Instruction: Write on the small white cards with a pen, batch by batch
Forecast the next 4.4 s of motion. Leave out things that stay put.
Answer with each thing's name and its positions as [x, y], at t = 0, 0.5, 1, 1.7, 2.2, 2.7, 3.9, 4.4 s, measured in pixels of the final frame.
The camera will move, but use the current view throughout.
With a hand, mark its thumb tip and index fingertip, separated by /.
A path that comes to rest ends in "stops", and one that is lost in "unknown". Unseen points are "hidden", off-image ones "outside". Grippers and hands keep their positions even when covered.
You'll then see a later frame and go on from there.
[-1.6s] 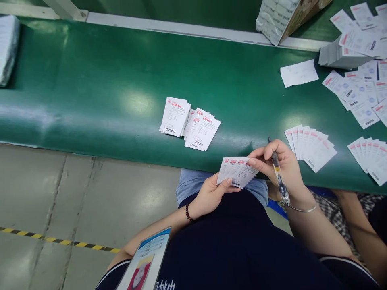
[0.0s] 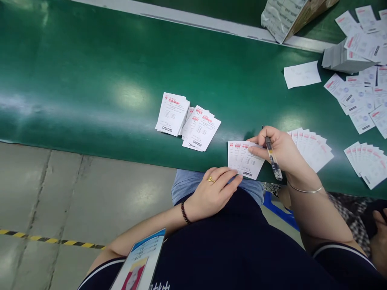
black and clear pen: [272, 155] [302, 146] [270, 163] [264, 163] [263, 164] [263, 164] [269, 164] [269, 165]
batch of small white cards: [245, 159] [244, 157] [240, 152] stops
left hand: [231, 188]/[243, 180] [234, 186]/[249, 176] [236, 184]/[244, 175] stops
right hand: [247, 151]/[261, 146] [294, 132]/[269, 126] [239, 158]/[238, 155] [236, 156]/[235, 159] [234, 157]/[234, 159] [235, 157]/[234, 159] [241, 156]/[239, 159] [240, 157]/[239, 159]

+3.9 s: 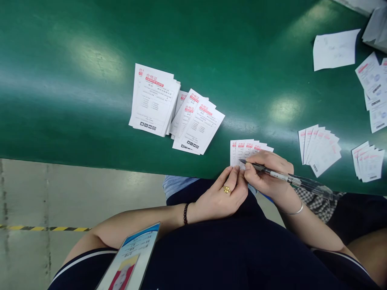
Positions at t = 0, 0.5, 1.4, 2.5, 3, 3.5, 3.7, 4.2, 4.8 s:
black and clear pen: [285, 178] [285, 179] [295, 177] [294, 178] [303, 180] [300, 180] [300, 180] [300, 181] [326, 177]
batch of small white cards: [245, 153] [245, 154] [246, 155] [246, 155] [247, 157] [246, 157] [246, 157] [246, 157] [251, 160]
right hand: [249, 162]/[248, 166] [248, 163]/[247, 167] [254, 163]/[254, 165] [255, 163]/[255, 165] [261, 164]/[261, 167] [260, 164]/[261, 167] [261, 164]/[260, 167] [260, 164]/[260, 166] [285, 158]/[287, 146]

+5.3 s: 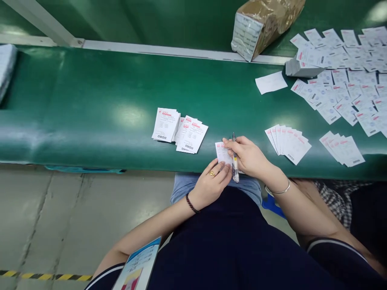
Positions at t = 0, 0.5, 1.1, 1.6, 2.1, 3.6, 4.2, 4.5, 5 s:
black and clear pen: [235, 159] [238, 171] [355, 186] [333, 192] [329, 190] [197, 141] [215, 153] [227, 168] [260, 161]
batch of small white cards: [227, 154] [231, 168] [331, 128] [331, 105] [308, 110] [304, 112] stops
batch of small white cards: [192, 136] [192, 136] [192, 136] [192, 136] [192, 136] [190, 136] [200, 145] [206, 161] [224, 172]
left hand: [226, 175]/[232, 173] [225, 184]/[233, 184] [310, 120]/[308, 126] [328, 111]/[318, 119] [300, 118]/[293, 124] [159, 173]/[163, 166] [171, 168]/[175, 153] [204, 168]/[221, 171] [225, 179]/[235, 175]
right hand: [230, 151]/[222, 145] [237, 162]/[227, 155] [350, 172]/[352, 159] [327, 179]/[336, 172] [320, 179]/[336, 173] [189, 154]/[192, 134] [198, 161]/[206, 147] [208, 179]/[221, 162] [233, 155]/[249, 151]

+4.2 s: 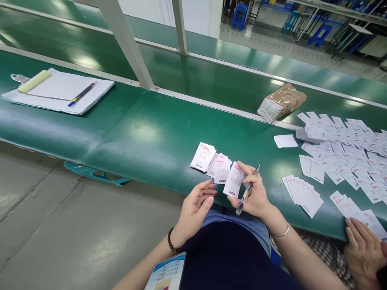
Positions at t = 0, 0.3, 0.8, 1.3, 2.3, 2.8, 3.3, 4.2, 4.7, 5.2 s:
black and clear pen: [248, 191] [259, 207] [286, 206] [290, 211] [287, 212] [286, 213] [286, 214] [286, 217] [284, 213] [284, 211]
batch of small white cards: [234, 180] [239, 196] [253, 210] [257, 214] [252, 208] [251, 207] [248, 203] [247, 204] [249, 208] [254, 211]
left hand: [211, 197]/[215, 184] [242, 203]/[250, 208] [256, 217]/[260, 215] [260, 222]/[263, 220] [260, 219]/[259, 212] [259, 218]/[256, 205] [258, 214]/[253, 198] [257, 215]/[252, 199] [260, 219]/[254, 202] [264, 221]/[259, 207]
right hand: [230, 194]/[243, 184] [239, 213]/[254, 200] [264, 196]/[275, 194] [268, 198]/[278, 198] [266, 203]/[276, 200] [265, 203]/[275, 200] [266, 202]/[276, 202] [265, 204]/[276, 203] [263, 209]/[272, 203] [260, 208]/[272, 203]

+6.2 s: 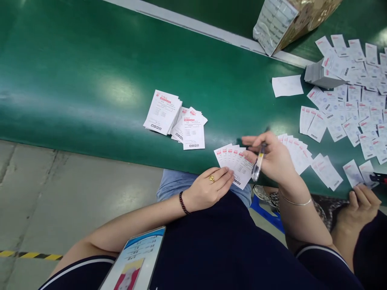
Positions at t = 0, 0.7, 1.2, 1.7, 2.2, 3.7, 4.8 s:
black and clear pen: [260, 156] [262, 158] [260, 161] [255, 167] [253, 166] [253, 166] [258, 164]
left hand: [228, 188]/[239, 183] [228, 188]/[238, 180] [227, 184]/[240, 183] [227, 182]/[231, 179] stops
right hand: [244, 154]/[255, 148] [233, 160]/[232, 153] [230, 162]/[230, 161] [228, 163]/[228, 167] [227, 162]/[228, 166] [227, 162]/[227, 166] [231, 162]/[232, 165]

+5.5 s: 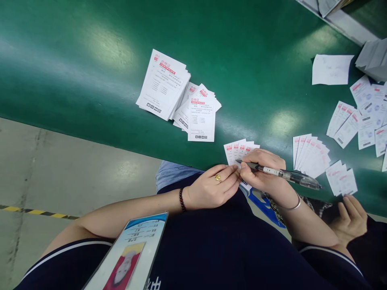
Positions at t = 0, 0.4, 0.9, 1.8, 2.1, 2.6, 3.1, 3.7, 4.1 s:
black and clear pen: [278, 172] [286, 169] [284, 175] [282, 176] [282, 175] [290, 177] [286, 177] [287, 177] [306, 182]
right hand: [244, 163]/[245, 168] [247, 164]/[249, 167] [248, 164]/[249, 167] [248, 163]/[248, 167] [248, 163]/[248, 166] [253, 165]/[254, 169] [251, 164]/[252, 169] [252, 164]/[253, 169] [259, 168]/[260, 170]

